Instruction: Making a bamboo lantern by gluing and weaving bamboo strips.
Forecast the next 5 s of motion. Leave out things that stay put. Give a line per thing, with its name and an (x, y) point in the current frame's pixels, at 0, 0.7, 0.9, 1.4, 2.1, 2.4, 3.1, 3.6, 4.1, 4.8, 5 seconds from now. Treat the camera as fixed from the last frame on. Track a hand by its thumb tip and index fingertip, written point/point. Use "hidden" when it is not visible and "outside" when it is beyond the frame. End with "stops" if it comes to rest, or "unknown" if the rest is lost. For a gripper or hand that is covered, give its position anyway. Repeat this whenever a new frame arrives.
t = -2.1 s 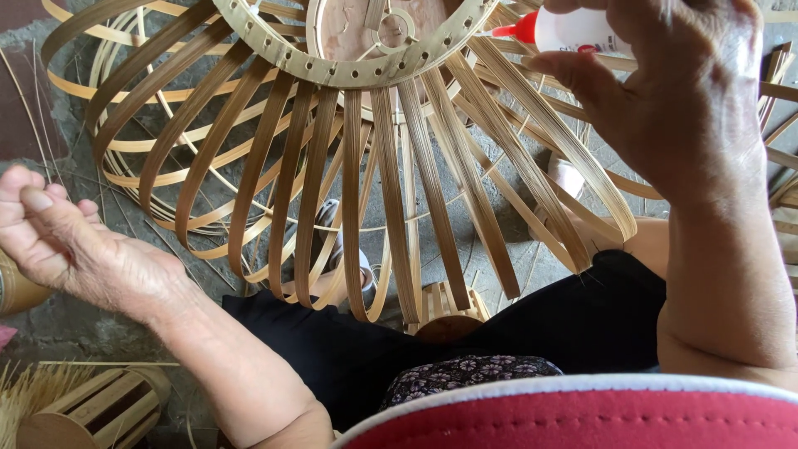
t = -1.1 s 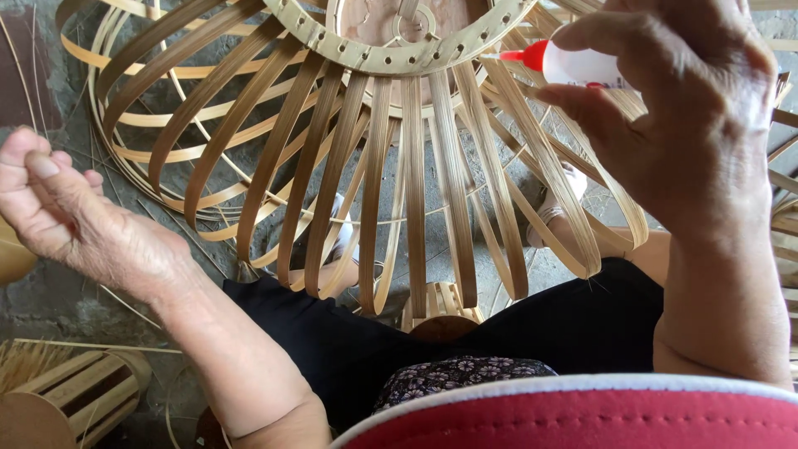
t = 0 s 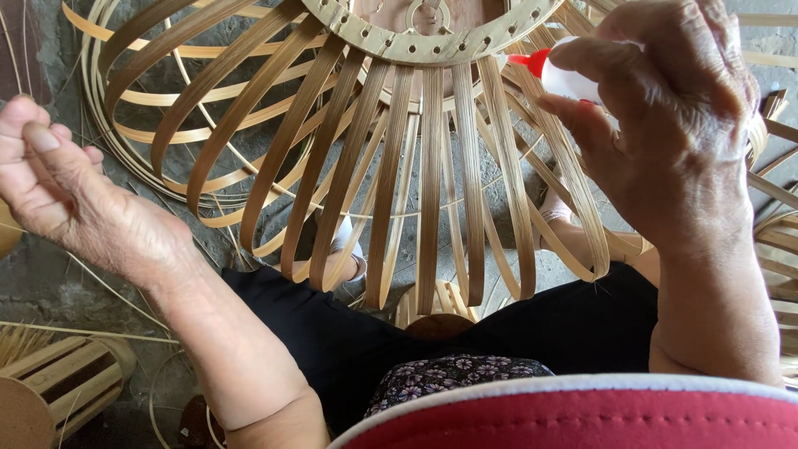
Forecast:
white glue bottle with red nozzle: (574, 72) (549, 87) (569, 80) (563, 79) (566, 74) (570, 75) (539, 82) stops
left hand: (46, 140)/(37, 109) (56, 140)/(43, 111) (49, 142)/(42, 114) (53, 144)/(44, 116) (49, 144)/(39, 116) (55, 147)/(40, 119) (44, 148)/(34, 118) (51, 152)/(36, 124) (46, 151)/(41, 129) (39, 155)/(31, 128) (43, 156)/(32, 128)
right hand: (571, 127)/(586, 85) (538, 126)/(551, 84) (555, 130)/(571, 90) (563, 131)/(579, 95) (561, 130)/(575, 93) (566, 122)/(580, 89) (534, 136)/(539, 97) (519, 140)/(526, 94) (529, 145)/(530, 97) (537, 142)/(543, 101) (527, 144)/(529, 97)

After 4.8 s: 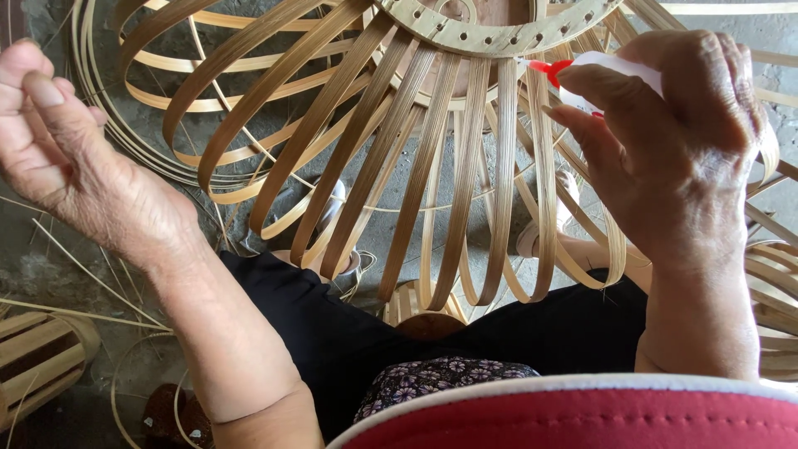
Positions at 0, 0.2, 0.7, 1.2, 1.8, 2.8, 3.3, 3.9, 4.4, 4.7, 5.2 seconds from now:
white glue bottle with red nozzle: (595, 81) (592, 80) (595, 77) (586, 81) (591, 75) (590, 69) (579, 76) (560, 71) (563, 72) (548, 79) (527, 80)
left hand: (45, 93)/(38, 61) (49, 95)/(38, 62) (47, 91)/(50, 67) (44, 91)/(37, 62) (50, 92)/(39, 60) (49, 92)/(52, 71) (49, 94)/(56, 77) (41, 95)/(53, 79) (42, 102)/(45, 81) (43, 107)/(35, 75) (29, 112)/(24, 80)
right hand: (577, 144)/(595, 102) (569, 144)/(585, 95) (572, 138)/(585, 86) (565, 141)/(576, 97) (569, 139)/(584, 97) (574, 134)/(584, 91) (562, 142)/(573, 95) (538, 131)/(548, 97) (545, 128)/(549, 94) (534, 127)/(545, 93) (508, 129)/(514, 99)

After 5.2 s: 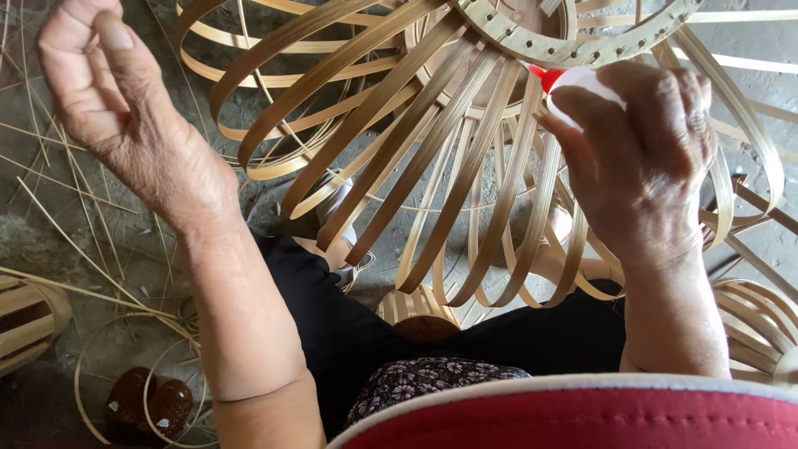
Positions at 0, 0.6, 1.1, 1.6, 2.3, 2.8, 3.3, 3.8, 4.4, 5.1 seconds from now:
white glue bottle with red nozzle: (583, 95) (564, 97) (559, 93) (555, 84) (540, 71) (538, 72) (539, 70) (530, 66) (526, 64) (527, 52)
left hand: (118, 36)/(115, 4) (136, 48)/(156, 39) (161, 56)/(144, 26) (171, 53)/(181, 48) (180, 52)/(194, 64) (377, 134)/(354, 144) (365, 177)/(356, 191) (380, 171)/(365, 187) stops
right hand: (554, 138)/(572, 109) (544, 141)/(557, 116) (537, 136)/(552, 112) (535, 129)/(553, 105) (525, 116)/(534, 96) (522, 119)/(535, 93) (530, 118)/(536, 91) (521, 113)/(524, 88) (522, 109)/(522, 88) (520, 100)/(522, 71)

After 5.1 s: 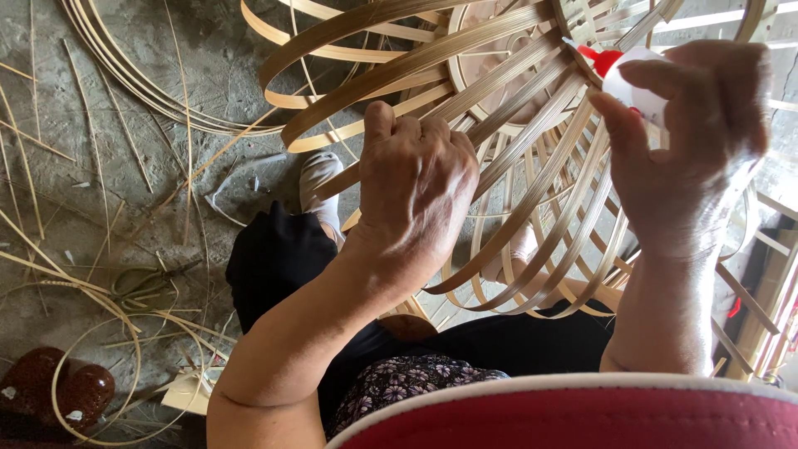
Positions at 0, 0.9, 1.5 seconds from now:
white glue bottle with red nozzle: (640, 82) (626, 79) (618, 58)
left hand: (439, 157)/(428, 174) (419, 75)/(401, 106) (377, 35)/(369, 50)
right hand: (608, 122)/(636, 98) (596, 119)/(621, 100) (594, 98)/(619, 77)

